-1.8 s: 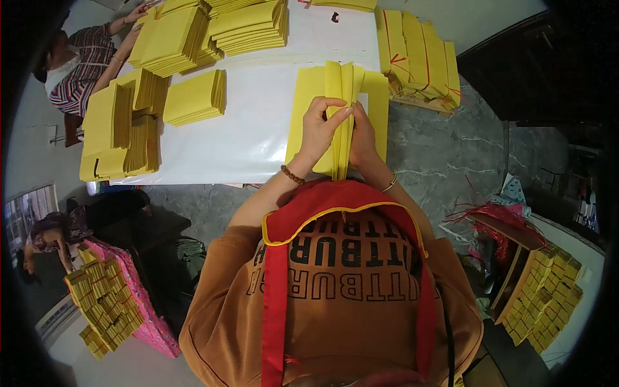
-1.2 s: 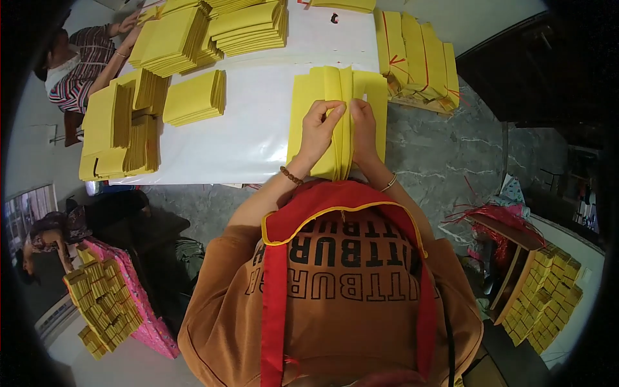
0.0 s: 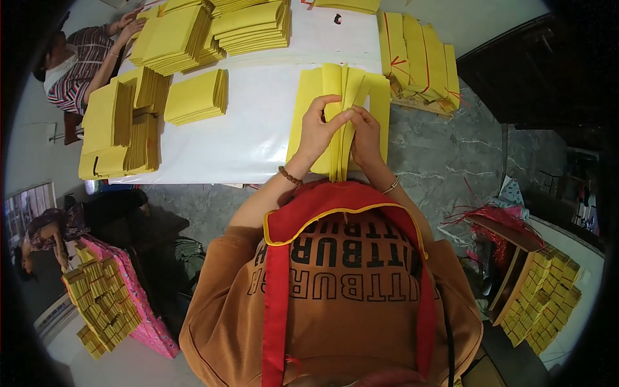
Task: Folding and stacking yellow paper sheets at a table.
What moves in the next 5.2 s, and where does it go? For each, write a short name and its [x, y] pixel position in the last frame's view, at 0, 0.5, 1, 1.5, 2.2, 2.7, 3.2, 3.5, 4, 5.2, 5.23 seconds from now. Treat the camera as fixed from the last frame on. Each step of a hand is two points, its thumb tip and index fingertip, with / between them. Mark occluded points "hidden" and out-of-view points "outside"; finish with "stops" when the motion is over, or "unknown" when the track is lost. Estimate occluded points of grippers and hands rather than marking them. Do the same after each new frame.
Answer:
thin bunch of yellow foil-patched sheets: [340, 118] [339, 120] [339, 121] [336, 121] [330, 121] [283, 114] [322, 121] stops
left hand: [344, 111]/[339, 101] [334, 109]/[334, 99] [331, 106]/[334, 99] [337, 110]/[335, 98] [327, 105]/[325, 101] [255, 96]/[251, 74] [294, 105]/[286, 87] [299, 107]/[288, 90] [331, 139]/[328, 119] [343, 149]/[342, 144] [342, 147]/[341, 144]
right hand: [352, 110]/[346, 107] [351, 110]/[344, 106] [358, 109]/[353, 96] [353, 108]/[349, 96] [343, 113]/[336, 105] [350, 101]/[334, 89] [346, 117]/[343, 100] [345, 109]/[339, 98] [362, 99]/[340, 98] stops

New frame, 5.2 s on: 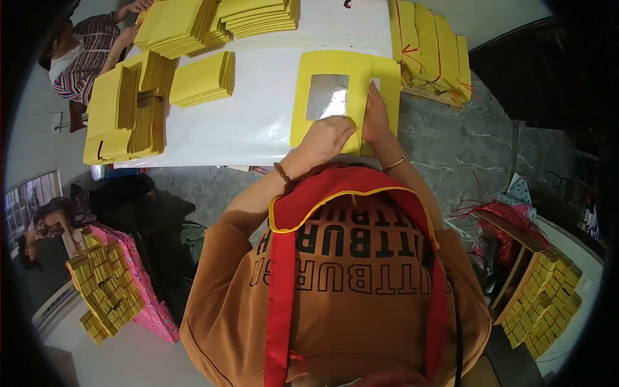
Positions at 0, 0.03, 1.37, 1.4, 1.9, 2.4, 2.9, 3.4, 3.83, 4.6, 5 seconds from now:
thin bunch of yellow foil-patched sheets: [330, 99] [330, 99] [331, 101] [331, 101] [324, 100] [323, 99] [338, 92] [287, 98] [260, 126] [273, 121] [264, 116]
left hand: [352, 132]/[351, 127] [351, 131]/[350, 127] [308, 116]/[311, 117] [309, 116]/[312, 118] [302, 118]/[305, 118] [325, 134]/[319, 106] [265, 165]/[272, 144] [220, 142]/[228, 128] [229, 141]/[226, 129] [256, 115]/[241, 103] [252, 114]/[249, 100]
right hand: [370, 81]/[349, 79] [372, 80]/[349, 76] [361, 89]/[344, 86] [360, 90]/[343, 87] [351, 101]/[343, 86] [343, 99]/[341, 84] [364, 91]/[361, 77] [322, 95]/[313, 86] [287, 131]/[285, 120] [290, 137]/[304, 114] [289, 126]/[303, 96]

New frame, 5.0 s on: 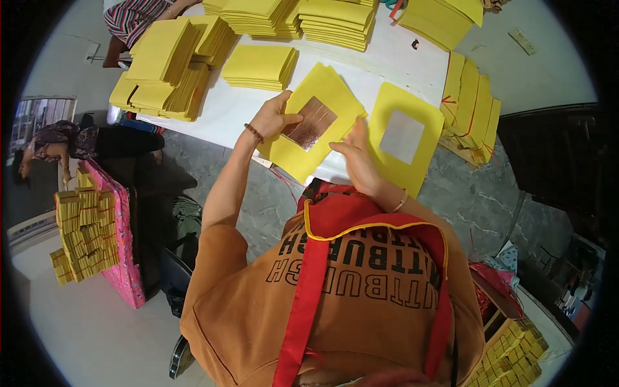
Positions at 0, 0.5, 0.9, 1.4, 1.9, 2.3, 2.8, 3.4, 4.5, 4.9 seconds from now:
thin bunch of yellow foil-patched sheets: [311, 123] [312, 119] [319, 121] [317, 116] [316, 117] [313, 114] [313, 99] [319, 106] [402, 152] [400, 146]
left hand: [301, 117]/[301, 103] [269, 138]/[250, 87] [286, 138]/[269, 107] [277, 127]/[269, 118] [285, 127]/[286, 93] [306, 111]/[316, 103] [284, 103]/[282, 87] [291, 113]/[290, 99] [371, 164]/[387, 158] [372, 165]/[381, 151]
right hand: [334, 142]/[352, 117] [356, 114]/[353, 103] [359, 122]/[364, 94] [356, 113]/[362, 92] [356, 107]/[357, 104] [348, 111]/[352, 78] [341, 111]/[343, 87] [340, 111]/[336, 107] [422, 164]/[421, 151] [418, 181]/[419, 165]

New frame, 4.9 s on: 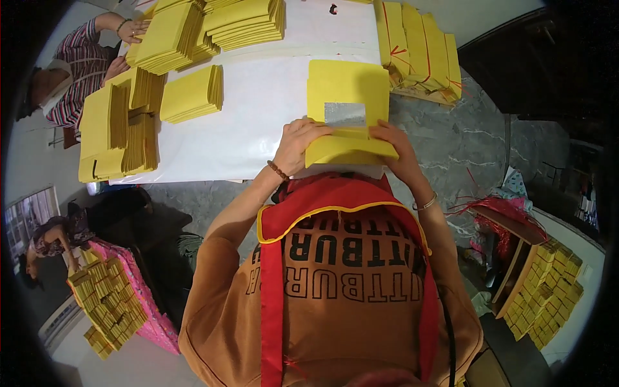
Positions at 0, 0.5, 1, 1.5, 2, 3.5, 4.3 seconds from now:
thin bunch of yellow foil-patched sheets: [348, 118] [347, 112] [347, 112] [349, 110] [349, 108] [348, 108] [190, 87]
left hand: [326, 148]/[331, 130] [319, 118]/[315, 107] [319, 116]/[310, 97] [330, 113]/[332, 88] [359, 131]/[359, 101] [349, 134]/[353, 105] [196, 98]/[202, 75]
right hand: [381, 146]/[375, 129] [376, 124]/[381, 104] [371, 120]/[375, 109] [371, 118]/[376, 106] [370, 122]/[377, 104] [360, 114]/[371, 92] [410, 112]/[409, 104]

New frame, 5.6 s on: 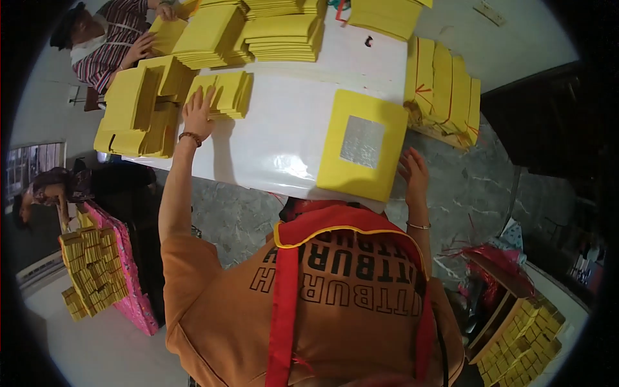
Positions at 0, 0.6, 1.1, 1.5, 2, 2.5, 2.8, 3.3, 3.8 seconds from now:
left hand: [211, 118]/[217, 91] [336, 127]/[328, 114] [337, 131]/[330, 118] [334, 137]/[330, 120] [336, 142]/[330, 128] [349, 132]/[341, 126] [356, 136]/[338, 118] [354, 147]/[386, 106] [330, 157]/[305, 100]
right hand: [411, 156]/[410, 148] [389, 143]/[399, 128] [390, 144]/[397, 131] [391, 142]/[392, 134] [395, 139]/[400, 132] [388, 144]/[401, 130] [389, 144]/[402, 131] [390, 148]/[400, 118] [393, 156]/[407, 124]

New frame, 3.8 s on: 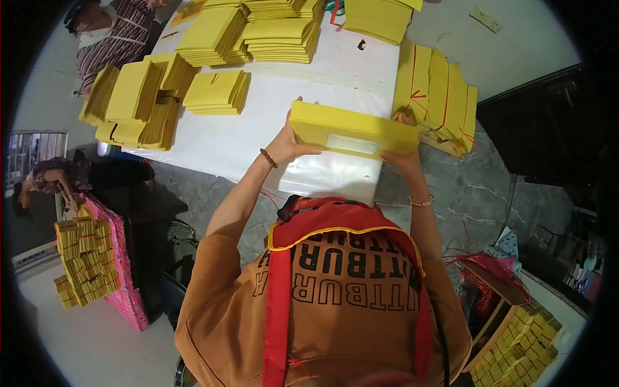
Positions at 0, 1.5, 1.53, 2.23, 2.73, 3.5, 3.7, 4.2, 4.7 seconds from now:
left hand: [318, 152]/[296, 97] [296, 114]/[324, 123] [301, 112]/[328, 122] [331, 123]/[324, 118] [331, 124]/[313, 110] [331, 125]/[313, 111] [331, 123]/[316, 110] [285, 132]/[280, 121] [277, 149]/[271, 134]
right hand: [380, 152]/[395, 121] [375, 139]/[381, 119] [373, 140]/[379, 120] [373, 138]/[379, 127] [374, 142]/[381, 125] [374, 141]/[380, 125] [375, 141]/[381, 125] [394, 156]/[394, 151] [384, 174]/[372, 176]

